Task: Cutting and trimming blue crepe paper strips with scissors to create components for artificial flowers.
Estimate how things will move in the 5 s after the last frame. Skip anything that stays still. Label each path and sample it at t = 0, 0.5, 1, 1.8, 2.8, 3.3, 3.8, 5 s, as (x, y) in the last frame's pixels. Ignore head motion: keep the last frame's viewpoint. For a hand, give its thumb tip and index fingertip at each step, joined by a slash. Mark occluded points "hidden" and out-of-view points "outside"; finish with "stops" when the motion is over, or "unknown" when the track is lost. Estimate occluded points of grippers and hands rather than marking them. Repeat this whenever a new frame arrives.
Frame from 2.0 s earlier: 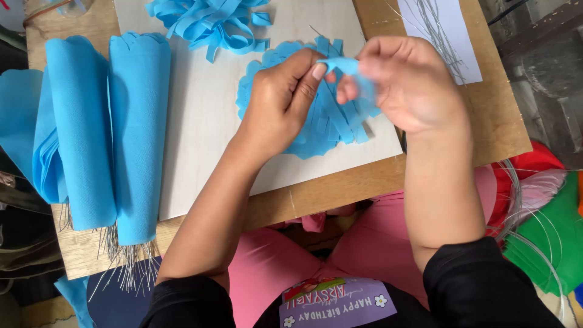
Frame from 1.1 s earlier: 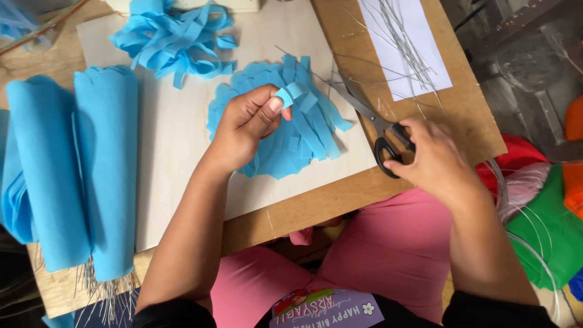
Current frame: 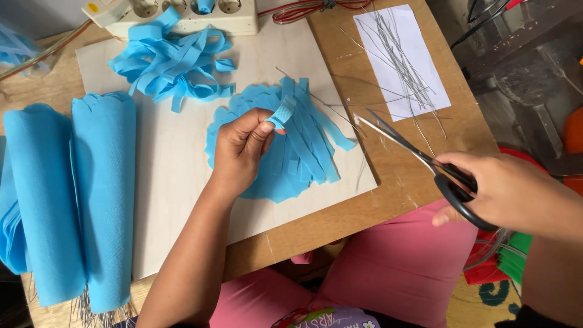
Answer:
black-handled scissors: (426, 162) (393, 187) (363, 193) (354, 187) (341, 180) (335, 176) (335, 178) (332, 173)
long folded blue paper strip: (282, 113) (287, 116) (289, 122) (303, 143) (306, 143) (304, 140) (307, 147) (304, 139)
left hand: (270, 121)/(283, 133) (269, 120)/(281, 136) (277, 127)/(290, 143) (297, 138)/(297, 155) (302, 139)/(308, 151) (302, 136)/(304, 153) (304, 142)/(302, 158) (303, 136)/(305, 150)
right hand: (431, 228)/(438, 165) (472, 243)/(377, 203) (404, 263)/(354, 200) (382, 256)/(348, 194) (353, 239)/(329, 184) (343, 238)/(324, 181) (345, 245)/(325, 183) (332, 236)/(325, 181)

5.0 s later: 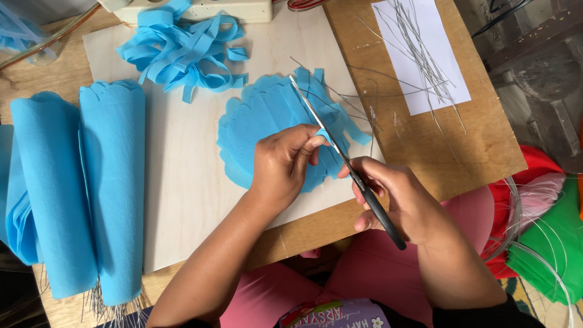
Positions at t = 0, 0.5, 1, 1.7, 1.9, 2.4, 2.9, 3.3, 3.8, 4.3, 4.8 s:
black-handled scissors: (351, 171) (356, 172) (379, 186) (370, 187) (365, 181) (366, 181) (366, 181) (366, 183) (368, 182) (430, 131) (423, 142)
long folded blue paper strip: (323, 136) (325, 136) (344, 168) (340, 163) (343, 161) (344, 166) (340, 167) (341, 166) (335, 157) (306, 133) (337, 98)
left hand: (323, 133)/(324, 148) (322, 133)/(329, 144) (327, 166)/(326, 161) (333, 155)/(322, 158) (328, 156)/(335, 161) (331, 161)/(338, 169) (319, 156)/(343, 169) (323, 155)/(336, 168) (333, 153)/(330, 165) (305, 138)/(313, 154) (336, 101)/(335, 120)
right hand: (352, 238)/(343, 180) (373, 240)/(346, 184) (414, 273)/(358, 190) (406, 263)/(373, 206) (394, 253)/(346, 180) (405, 256)/(350, 185) (380, 261)/(358, 183) (390, 262)/(360, 186) (403, 258)/(364, 195) (524, 167)/(401, 161) (492, 153)/(394, 170)

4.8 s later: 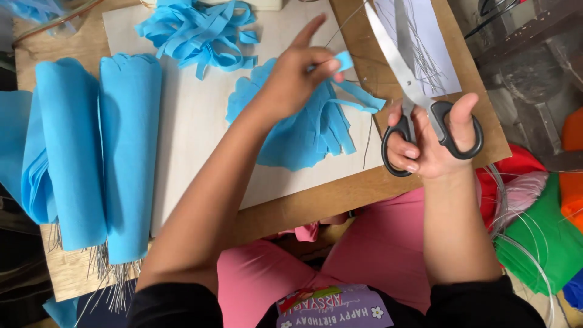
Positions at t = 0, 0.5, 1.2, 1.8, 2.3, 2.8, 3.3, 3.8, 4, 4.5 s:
black-handled scissors: (417, 96) (581, 140) hidden (374, 157) (380, 149) (366, 154) (353, 153) (355, 151) (378, 143) hidden
long folded blue paper strip: (343, 62) (379, 57) (323, 101) (301, 126) (309, 130) (305, 139) (305, 139) (298, 139) (276, 131) (302, 113)
left hand: (342, 63)/(340, 83) (428, 20)/(414, 39) (327, 41)/(341, 56) (265, 36)/(274, 42) (261, 59)/(259, 65) (267, 65)/(269, 76) (263, 69)/(264, 79) (251, 69)/(253, 78) (182, 60)/(222, 90) (301, 103)/(301, 120)
right hand: (475, 101)/(391, 125) outside/(510, 150) (349, 142)/(390, 99) (335, 175)/(338, 142) (342, 157)/(349, 133) (346, 154)/(338, 139) (329, 165)/(328, 144) (324, 171)/(330, 146) (334, 161)/(346, 132) (310, 112)/(317, 79)

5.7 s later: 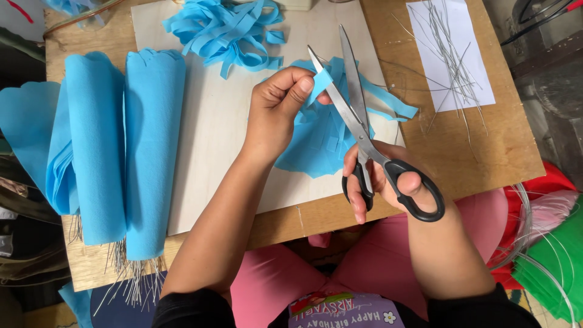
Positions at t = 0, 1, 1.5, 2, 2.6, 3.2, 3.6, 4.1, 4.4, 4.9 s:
black-handled scissors: (364, 141) (456, 100) (451, 121) stops
long folded blue paper strip: (319, 85) (260, 128) (264, 134) (278, 124) (278, 123) (281, 126) (285, 127) (271, 118) (276, 115) (277, 117)
bunch of short blue paper strips: (335, 123) (335, 123) (335, 123) (335, 123) (335, 123) (349, 118) (330, 101) (289, 109) (293, 97) (294, 95)
short blue paper strip: (387, 98) (387, 98) (374, 89) (363, 81) (372, 84) (373, 78) (374, 74) (375, 69) (370, 81) (360, 60)
left hand: (315, 71)/(326, 88) (204, 53)/(260, 70) (265, 71)/(271, 71) (274, 83)/(290, 78) (273, 82)/(296, 79) (275, 82)/(300, 80) (282, 82)/(309, 79) (269, 71)/(304, 71) (285, 81)/(306, 70) (285, 79)/(307, 73)
right hand: (419, 181)/(345, 173) (438, 118)/(457, 110) (357, 133)/(348, 110) (365, 89)/(371, 95) (353, 61)/(353, 56) (352, 110)/(353, 106) (304, 81)/(305, 69) (352, 57)/(355, 61) (368, 40)/(368, 39) (358, 62)/(360, 66)

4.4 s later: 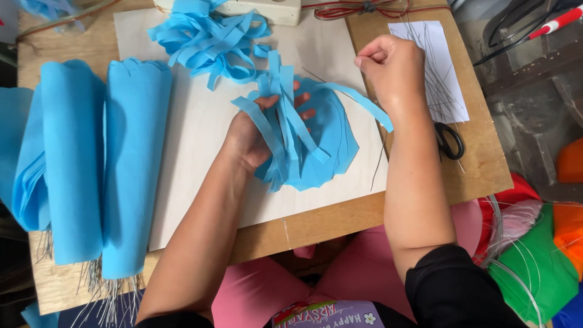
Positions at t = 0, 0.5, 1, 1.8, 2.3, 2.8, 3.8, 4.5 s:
long folded blue paper strip: (268, 129) (269, 131) (270, 130) (273, 131) (276, 132) (280, 133) stops
short blue paper strip: (360, 98) (350, 77) (354, 88) (365, 118) stops
left hand: (278, 96)/(299, 85) (278, 94)/(299, 88) (283, 89)/(297, 94) (283, 99)/(298, 88) (290, 97)/(303, 96) (297, 102)/(302, 98) (287, 96)/(289, 98) (298, 102)/(300, 99)
right hand: (358, 59)/(358, 59) (348, 79)/(350, 83) (299, 124)/(305, 115) (332, 66)/(356, 50) (306, 81)/(304, 81) (299, 92)/(304, 92) (333, 79)/(334, 75) (303, 91)/(306, 101)

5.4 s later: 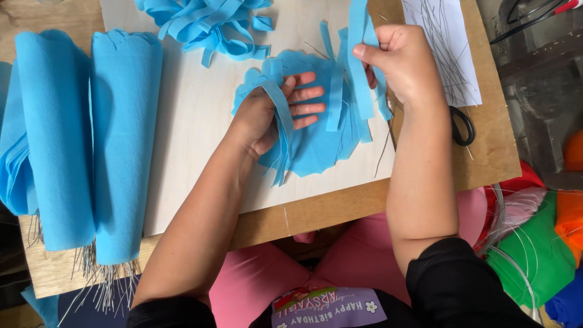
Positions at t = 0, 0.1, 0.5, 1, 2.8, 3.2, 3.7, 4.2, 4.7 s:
long folded blue paper strip: (282, 117) (281, 115) (284, 118) (281, 109) (272, 108) (274, 106) (281, 106) (307, 100) (396, 109)
bunch of short blue paper strips: (361, 59) (339, 74) (343, 117) stops
left hand: (292, 77)/(314, 78) (291, 76)/(313, 76) (291, 89)/(311, 75) (292, 83)/(294, 68) (281, 79)/(267, 63) (283, 80)/(274, 63) (295, 87)/(283, 68) (309, 102)/(305, 89) (312, 105)/(311, 98)
right hand: (352, 49)/(361, 61) (343, 61)/(357, 57) (278, 108)/(294, 106) (321, 73)/(322, 64) (370, 62)/(364, 61) (350, 65)/(350, 76) (312, 77)/(319, 67) (314, 58)/(313, 62) (434, 75)/(419, 83)

